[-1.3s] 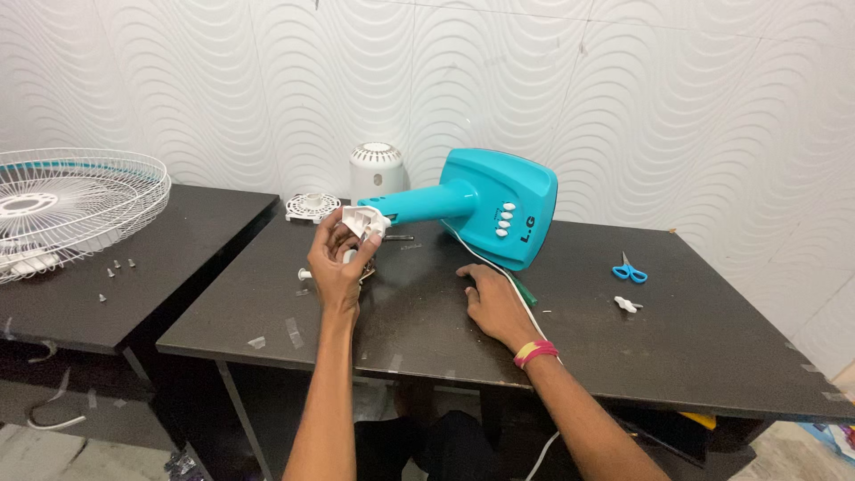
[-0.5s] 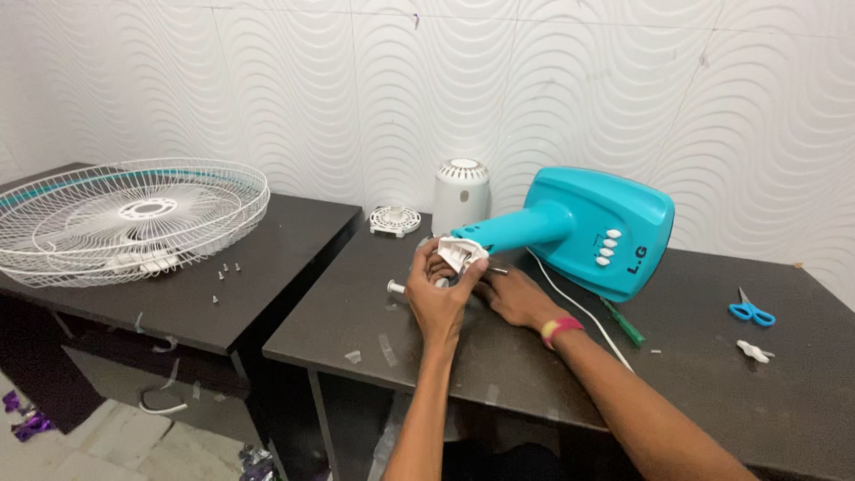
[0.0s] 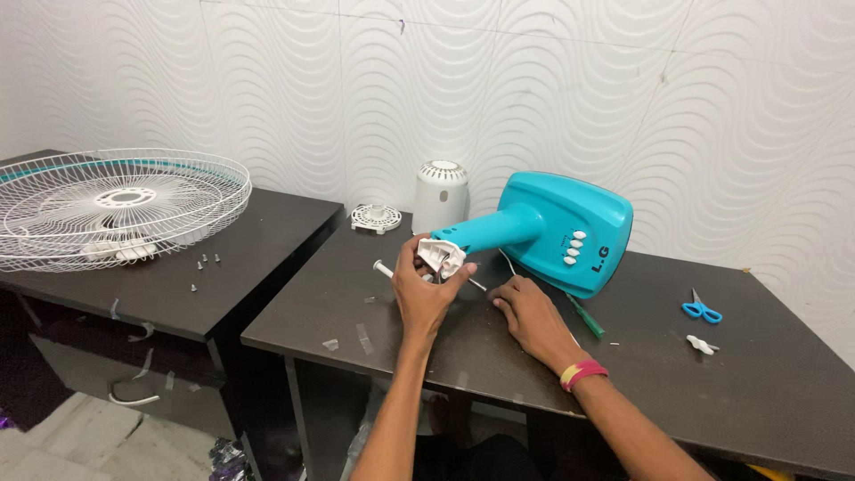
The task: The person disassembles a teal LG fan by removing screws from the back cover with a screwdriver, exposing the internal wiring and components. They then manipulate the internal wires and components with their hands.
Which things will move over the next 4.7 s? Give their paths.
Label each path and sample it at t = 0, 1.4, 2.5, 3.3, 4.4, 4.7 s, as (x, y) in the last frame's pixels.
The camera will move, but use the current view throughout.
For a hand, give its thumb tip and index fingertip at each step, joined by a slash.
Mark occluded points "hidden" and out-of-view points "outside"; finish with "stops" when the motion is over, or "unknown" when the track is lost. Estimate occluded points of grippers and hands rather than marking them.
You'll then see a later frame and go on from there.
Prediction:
white plastic neck bracket: (441, 257) (467, 277) (470, 301) (464, 304) (464, 321) (464, 326)
left hand: (470, 264)/(432, 238) (490, 282)/(453, 242) (470, 271)/(464, 263) (454, 268)/(448, 266) (525, 294)/(525, 289) (525, 299)/(527, 293)
right hand: (496, 301)/(493, 296) (492, 272)/(478, 287) (494, 277)/(493, 308) (473, 282)/(476, 303) (548, 305)/(556, 293) (543, 308)/(554, 287)

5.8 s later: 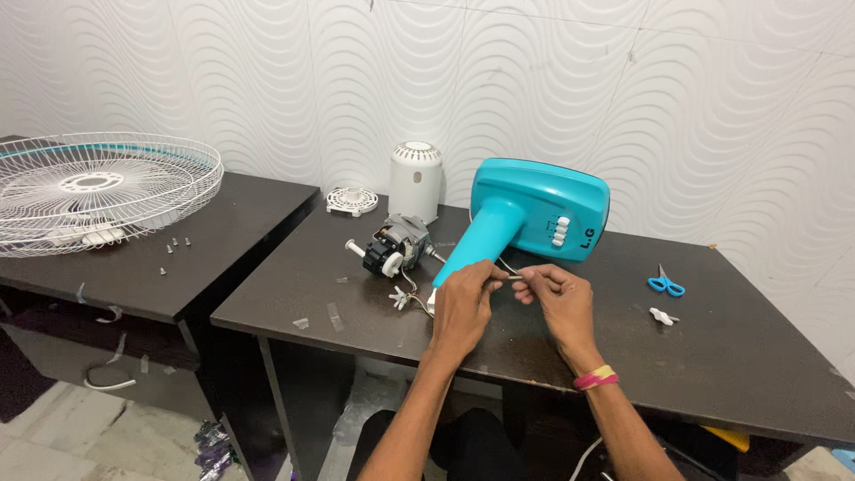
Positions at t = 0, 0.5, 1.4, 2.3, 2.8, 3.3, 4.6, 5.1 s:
long metal bolt: (510, 278) (512, 273) (516, 296) (512, 280) (518, 277) (528, 275) (513, 281) (509, 279)
left hand: (498, 280)/(499, 277) (499, 282)/(498, 277) (511, 303)/(517, 274) (515, 297)/(512, 269) (522, 284)/(509, 271) (496, 272)/(468, 246) (501, 271)/(499, 271) (493, 268)/(489, 273)
right hand: (528, 272)/(520, 275) (573, 261)/(521, 269) (521, 282)/(508, 278) (518, 287)/(511, 282) (526, 274)/(516, 289) (533, 268)/(526, 286) (527, 272)/(510, 272) (520, 278)/(506, 273)

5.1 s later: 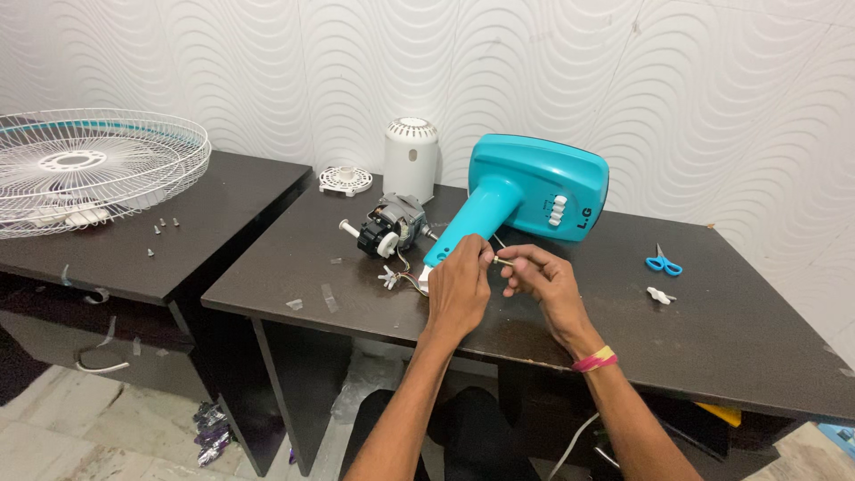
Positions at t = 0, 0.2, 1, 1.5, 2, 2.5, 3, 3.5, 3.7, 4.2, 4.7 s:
left hand: (488, 251)/(483, 256) (489, 248)/(481, 257) (487, 252)/(480, 263) (486, 251)/(480, 259) (488, 253)/(480, 264) (488, 253)/(482, 263) (488, 251)/(480, 261) (496, 265)/(489, 243) (508, 269)/(490, 242) (498, 276)/(491, 248) (499, 256)/(492, 258)

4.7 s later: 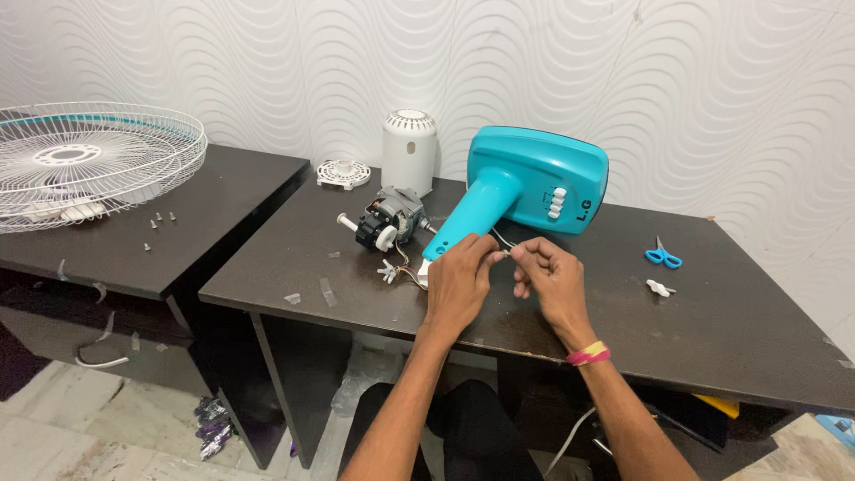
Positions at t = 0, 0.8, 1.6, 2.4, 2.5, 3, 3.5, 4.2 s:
long metal bolt: (506, 253) (510, 250) (506, 251) (505, 252) (504, 252) (506, 250) (505, 248) (461, 231)
left hand: (499, 251)/(493, 252) (497, 249)/(490, 252) (497, 250)/(489, 253) (495, 249)/(488, 253) (495, 250)/(488, 254) (493, 248)/(488, 250) (489, 247)/(486, 251) (448, 235)/(447, 238)

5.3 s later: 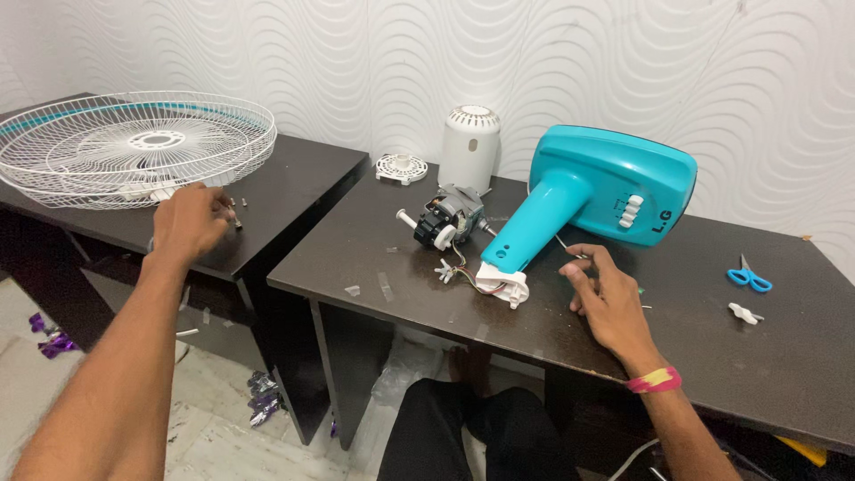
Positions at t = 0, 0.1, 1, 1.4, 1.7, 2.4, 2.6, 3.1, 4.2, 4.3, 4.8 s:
teal fan base with stand: (588, 191) (588, 191) (588, 191) (588, 191) (588, 191) (588, 191) (588, 191) (588, 191) (588, 191) (588, 191) (624, 193)
white plastic neck bracket: (502, 283) (502, 283) (502, 283) (502, 283) (502, 283) (502, 283) (502, 283) (502, 283) (502, 283) (516, 282) (524, 291)
left hand: (230, 219)/(227, 208) (229, 219)/(228, 209) (202, 203)/(209, 199) (215, 231)/(212, 225) (214, 230)/(216, 226) (209, 214)/(211, 209) (210, 217)/(216, 217) (205, 216)/(212, 204) (538, 291)/(490, 241) (525, 292)/(498, 239) (519, 313)/(562, 260)
right hand: (571, 266)/(572, 254) (571, 266)/(571, 254) (573, 260)/(570, 252) (572, 264)/(570, 253) (575, 263)/(570, 253) (575, 262)/(571, 255) (575, 260)/(572, 255) (574, 258)/(570, 255) (560, 276)/(567, 257) (558, 275)/(569, 254) (573, 259)/(603, 247)

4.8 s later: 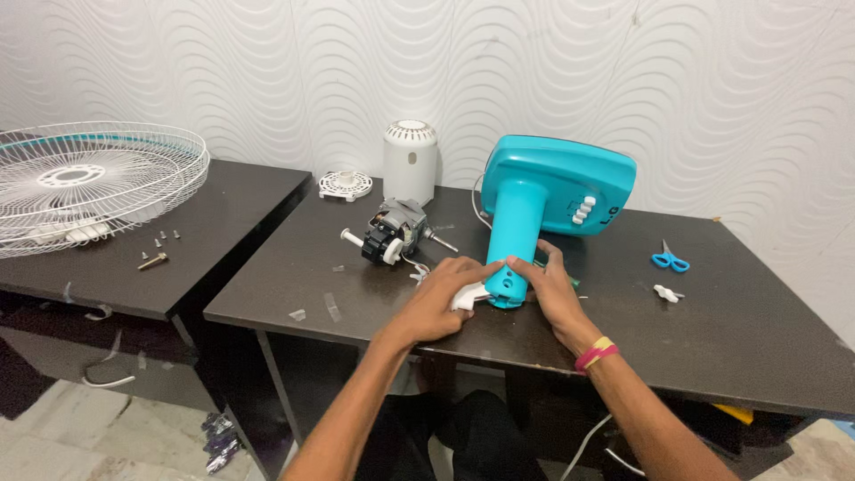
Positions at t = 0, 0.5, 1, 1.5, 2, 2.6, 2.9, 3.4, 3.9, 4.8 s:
teal fan base with stand: (548, 194) (636, 204) (631, 220) (623, 224) (619, 223) (584, 219) (578, 219) (581, 219) (580, 217) (521, 236)
white plastic neck bracket: (468, 295) (458, 262) (450, 251) (437, 257) (417, 265) stops
green screwdriver: (573, 281) (573, 281) (573, 281) (573, 281) (573, 281) (573, 281) (560, 272) (546, 261) (588, 254) (508, 291)
left hand: (465, 317)/(499, 262) (454, 286)/(454, 240) (439, 275)/(437, 230) (488, 276)/(475, 237) (505, 263)/(492, 231) (473, 264)/(473, 225) (483, 262)/(486, 237) (480, 260)/(485, 236) (480, 255)/(481, 230) (501, 271)/(461, 207)
right hand: (511, 259)/(540, 245) (538, 250)/(567, 244) (532, 257)/(559, 251) (525, 273)/(540, 252) (517, 269)/(515, 266) (536, 304)/(552, 277) (533, 299)/(564, 269) (556, 283)/(570, 275) (637, 261)/(637, 274) (518, 289)/(522, 292)

